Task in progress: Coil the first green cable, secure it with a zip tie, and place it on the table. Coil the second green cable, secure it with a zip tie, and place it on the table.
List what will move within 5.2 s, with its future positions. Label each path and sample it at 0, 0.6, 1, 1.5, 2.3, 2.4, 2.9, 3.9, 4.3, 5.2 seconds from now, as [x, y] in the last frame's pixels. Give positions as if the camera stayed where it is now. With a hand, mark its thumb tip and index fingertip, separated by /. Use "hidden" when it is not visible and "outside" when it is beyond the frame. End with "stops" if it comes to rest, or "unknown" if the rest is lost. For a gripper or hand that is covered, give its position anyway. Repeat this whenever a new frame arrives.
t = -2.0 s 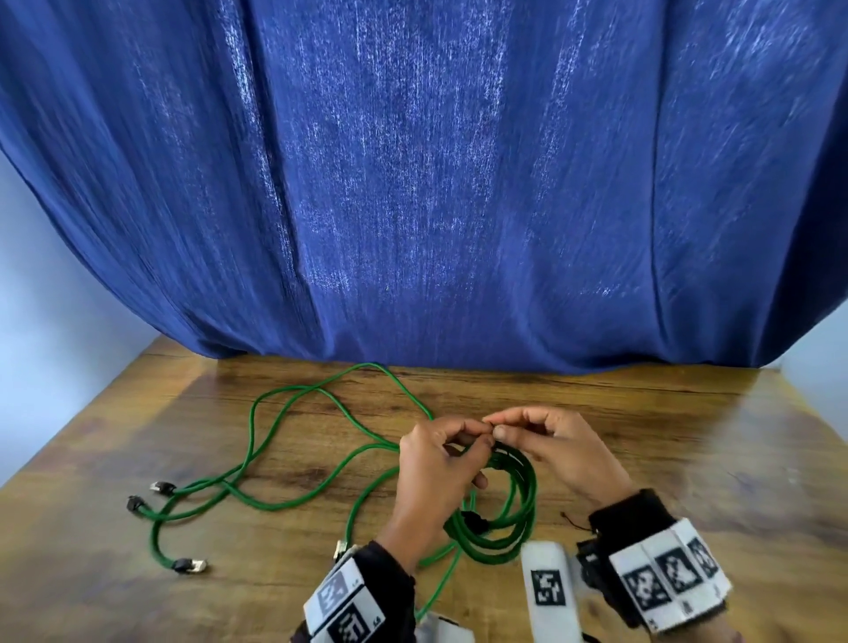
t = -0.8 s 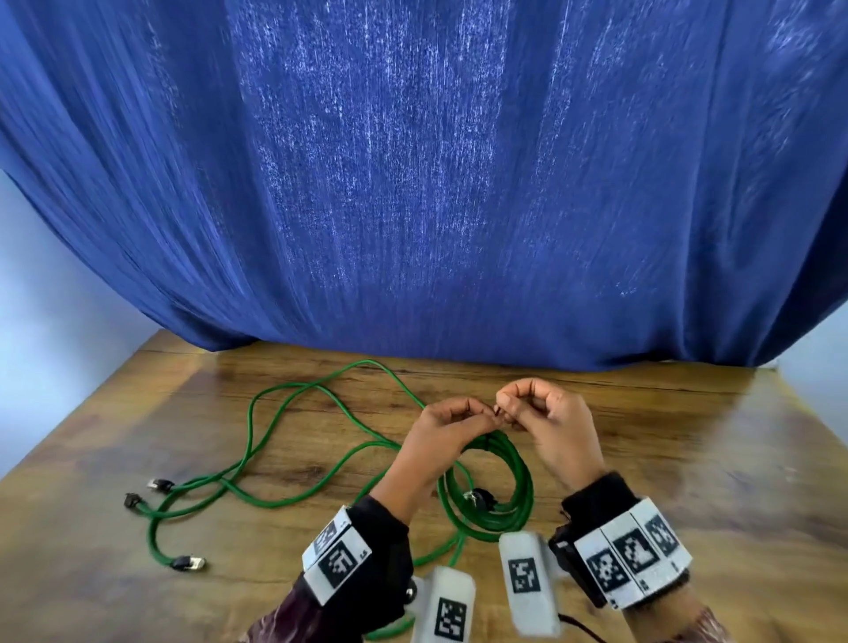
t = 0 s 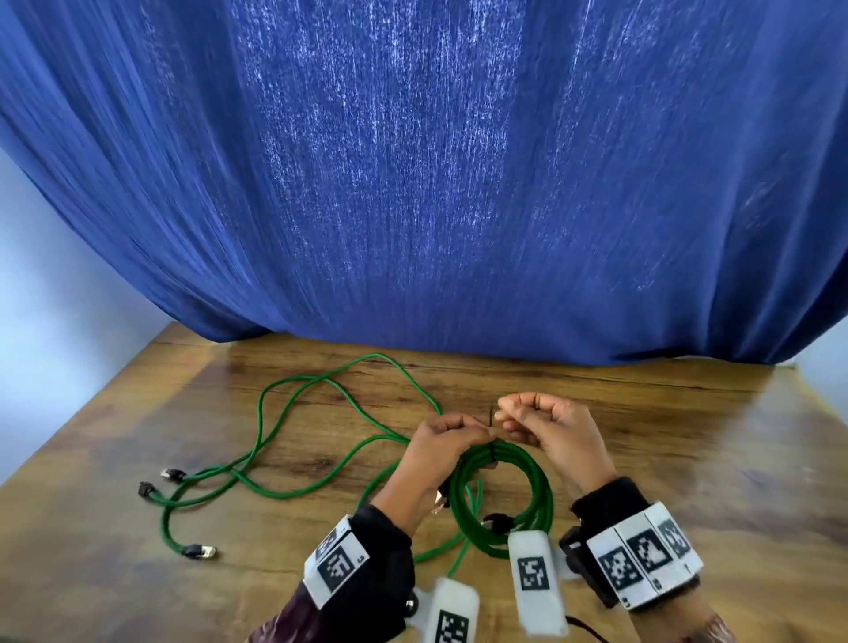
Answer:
green ethernet cable: [502, 499] [441, 476] [361, 473] [165, 507] [87, 558] [79, 560] stops
green ethernet cable: [329, 435] [329, 435] [329, 435] [329, 435] [329, 435] [329, 435] [329, 435] [329, 435] [435, 417] [458, 260]
black zip tie: [492, 430] [419, 425] [333, 434] [141, 483] [64, 545] stops
left hand: [492, 433]/[493, 439] [415, 413]/[423, 420] [335, 431]/[332, 438] [140, 482]/[141, 483] [60, 548]/[65, 537] [50, 525]/[57, 515] [200, 464]/[209, 460] [367, 488]/[373, 479] [401, 442]/[396, 445] [331, 233]/[353, 257]
right hand: [503, 403]/[498, 402] [460, 472]/[459, 466] [380, 455]/[397, 457] [205, 500]/[210, 488] [123, 551]/[136, 536] [135, 536]/[133, 527] [315, 476]/[294, 477] [435, 495]/[432, 486] [428, 437]/[424, 429] [424, 316]/[423, 326]

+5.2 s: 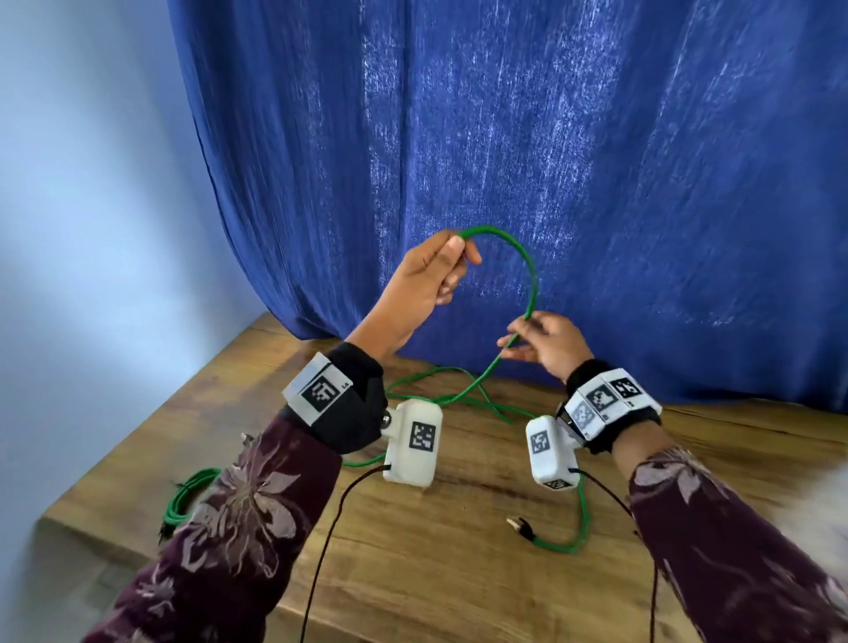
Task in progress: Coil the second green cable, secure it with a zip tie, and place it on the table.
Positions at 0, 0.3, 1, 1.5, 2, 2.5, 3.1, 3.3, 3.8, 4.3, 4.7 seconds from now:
green ethernet cable: [531, 278] [514, 254] [448, 228] [489, 212] [534, 178] [569, 208] [561, 157] [561, 181] [614, 253] [671, 290] [625, 307]
tangle of loose green cables: [484, 402] [484, 402] [488, 394] [522, 394] [476, 415] [476, 418] [517, 438] [529, 444] [500, 458] stops
left hand: [459, 240]/[476, 262] [461, 274]/[460, 262] [436, 212]/[456, 220] [392, 225]/[410, 241] [507, 348]/[484, 327] [445, 376]/[435, 366] [529, 368]/[532, 368] [528, 344]/[534, 357] [509, 283]/[529, 282] [474, 294]/[497, 306] [473, 282]/[469, 317]
right hand: [513, 323]/[512, 331] [527, 221]/[523, 215] [515, 307]/[510, 301] [539, 229]/[545, 229] [556, 178]/[560, 188] [643, 153]/[639, 158] [620, 114]/[618, 122] [575, 187]/[589, 175] [523, 344]/[518, 352] [568, 289]/[545, 287] [536, 365]/[525, 373]

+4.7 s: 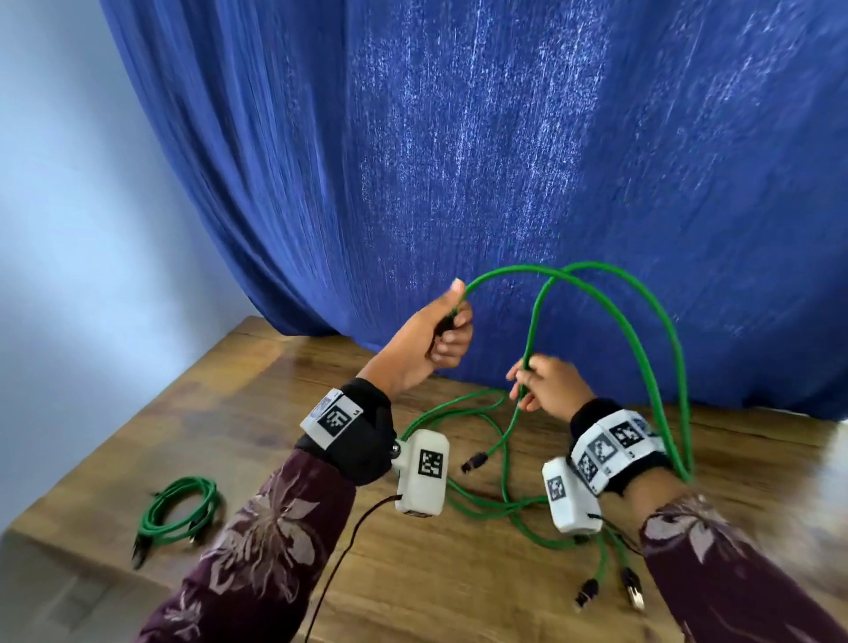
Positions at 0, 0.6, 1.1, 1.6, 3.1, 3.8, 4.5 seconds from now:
green ethernet cable: [610, 312] [534, 282] [533, 276] [463, 362] [493, 305] [438, 313] [493, 370]
left hand: [460, 286]/[455, 321] [447, 309]/[474, 320] [431, 278]/[453, 278] [429, 286]/[459, 273] [445, 277]/[455, 285] [395, 259]/[411, 273] [489, 334]/[504, 364]
right hand: [522, 369]/[512, 377] [525, 335]/[511, 320] [547, 351]/[554, 341] [500, 410]/[479, 383] [532, 371]/[533, 352] [486, 452]/[466, 395] [499, 349]/[500, 341]

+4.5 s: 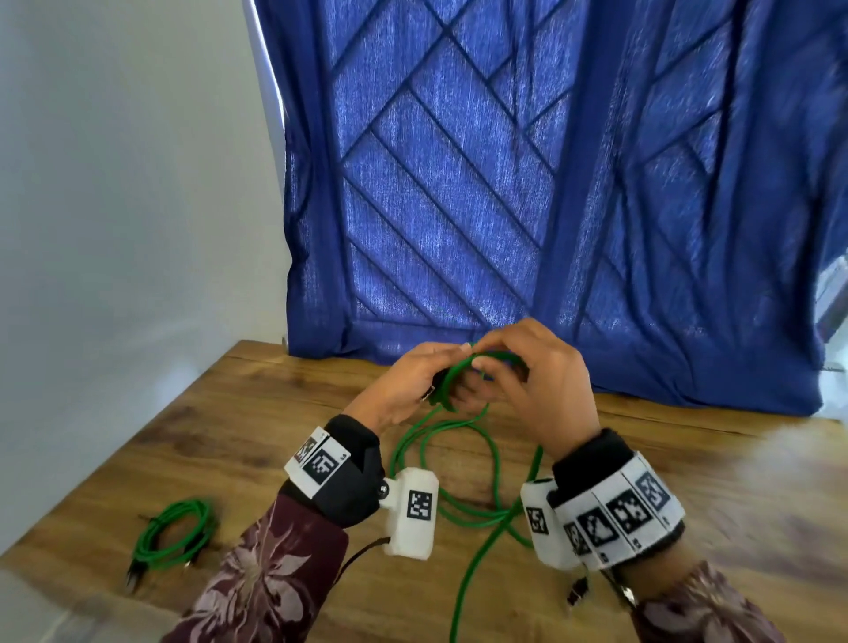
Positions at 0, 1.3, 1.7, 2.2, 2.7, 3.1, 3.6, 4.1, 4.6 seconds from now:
green ethernet cable: [474, 378] [420, 334] [433, 367] [476, 404] [457, 373] [440, 342] [458, 359] [452, 350] [470, 356]
left hand: [469, 345]/[485, 373] [399, 301]/[415, 301] [431, 331]/[445, 345] [473, 356]/[493, 396] [444, 332]/[445, 360] [413, 314]/[420, 333] [419, 323]/[437, 346] [407, 320]/[418, 347] [432, 322]/[436, 351]
right hand: [477, 358]/[479, 351] [477, 446]/[451, 433] [477, 428]/[448, 418] [490, 366]/[486, 360] [564, 370]/[529, 333] [521, 402]/[514, 384] [474, 409]/[464, 404] [488, 398]/[486, 387] [519, 359]/[491, 355]

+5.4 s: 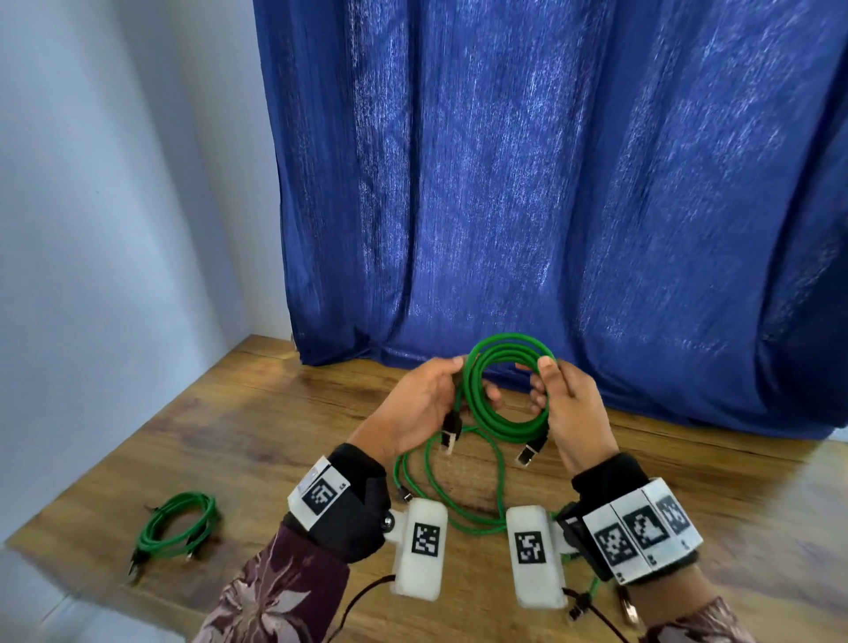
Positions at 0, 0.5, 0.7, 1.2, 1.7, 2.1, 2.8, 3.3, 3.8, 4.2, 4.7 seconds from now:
green ethernet cable: [507, 387] [492, 403] [470, 383] [470, 370] [489, 374] [502, 384] [495, 400] [500, 417] [509, 452] [520, 459] [558, 490]
left hand: [464, 358]/[499, 369] [468, 349]/[480, 384] [441, 335]/[456, 366] [442, 327]/[455, 362] [466, 337]/[475, 371] [480, 345]/[489, 381] [469, 357]/[483, 393] [486, 373]/[495, 406] [501, 399]/[517, 416] [505, 417]/[515, 422] [541, 455]/[555, 456]
right hand: [541, 357]/[527, 375] [518, 373]/[506, 374] [532, 378]/[552, 374] [495, 397]/[507, 379] [502, 391]/[528, 363] [506, 395]/[509, 380] [506, 386]/[499, 344] [521, 379]/[512, 339] [523, 416]/[504, 393] [530, 420]/[521, 400] [573, 456]/[569, 436]

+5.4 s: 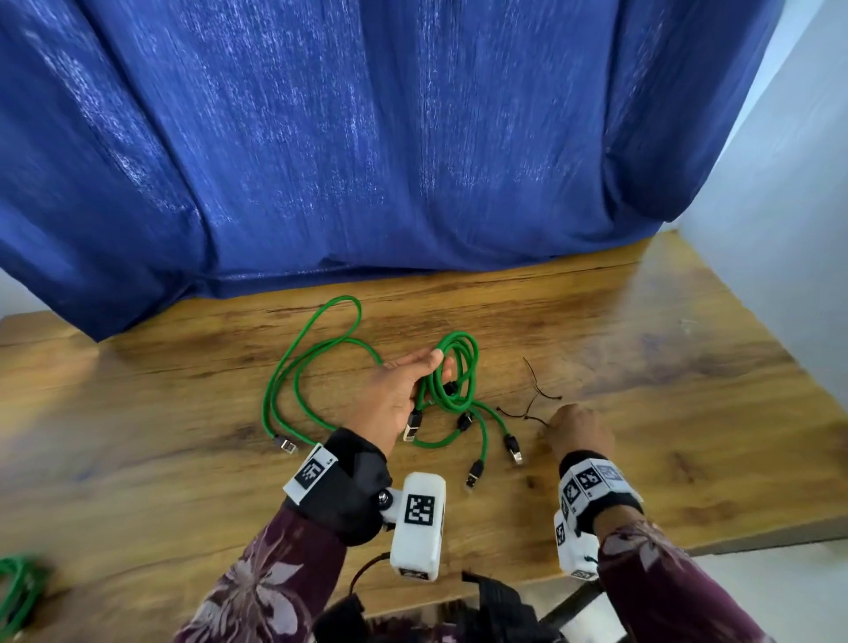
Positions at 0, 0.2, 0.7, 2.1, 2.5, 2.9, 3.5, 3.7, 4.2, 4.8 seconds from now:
green ethernet cable: [452, 373] [458, 372] [467, 352] [308, 358] [250, 378] [184, 426] [174, 431] [173, 432] [169, 424] [149, 412]
black zip tie: [533, 419] [534, 420] [522, 376] [312, 344] [229, 345] [184, 349] [175, 348] [182, 345] [174, 345] [144, 341]
left hand: [441, 354]/[445, 348] [449, 353]/[453, 348] [450, 342]/[454, 331] [291, 337]/[300, 318] [226, 353]/[230, 332] [184, 375]/[183, 363] [168, 376]/[192, 371] [178, 381]/[193, 372] [173, 376]/[187, 362] [151, 347]/[161, 349]
right hand: [554, 422]/[557, 424] [558, 416]/[559, 420] [516, 350]/[513, 353] [311, 341]/[306, 330] [272, 354]/[230, 349] [183, 360]/[171, 357] [174, 351]/[167, 345] [191, 349]/[165, 338] [179, 348]/[157, 339] [133, 345]/[131, 340]

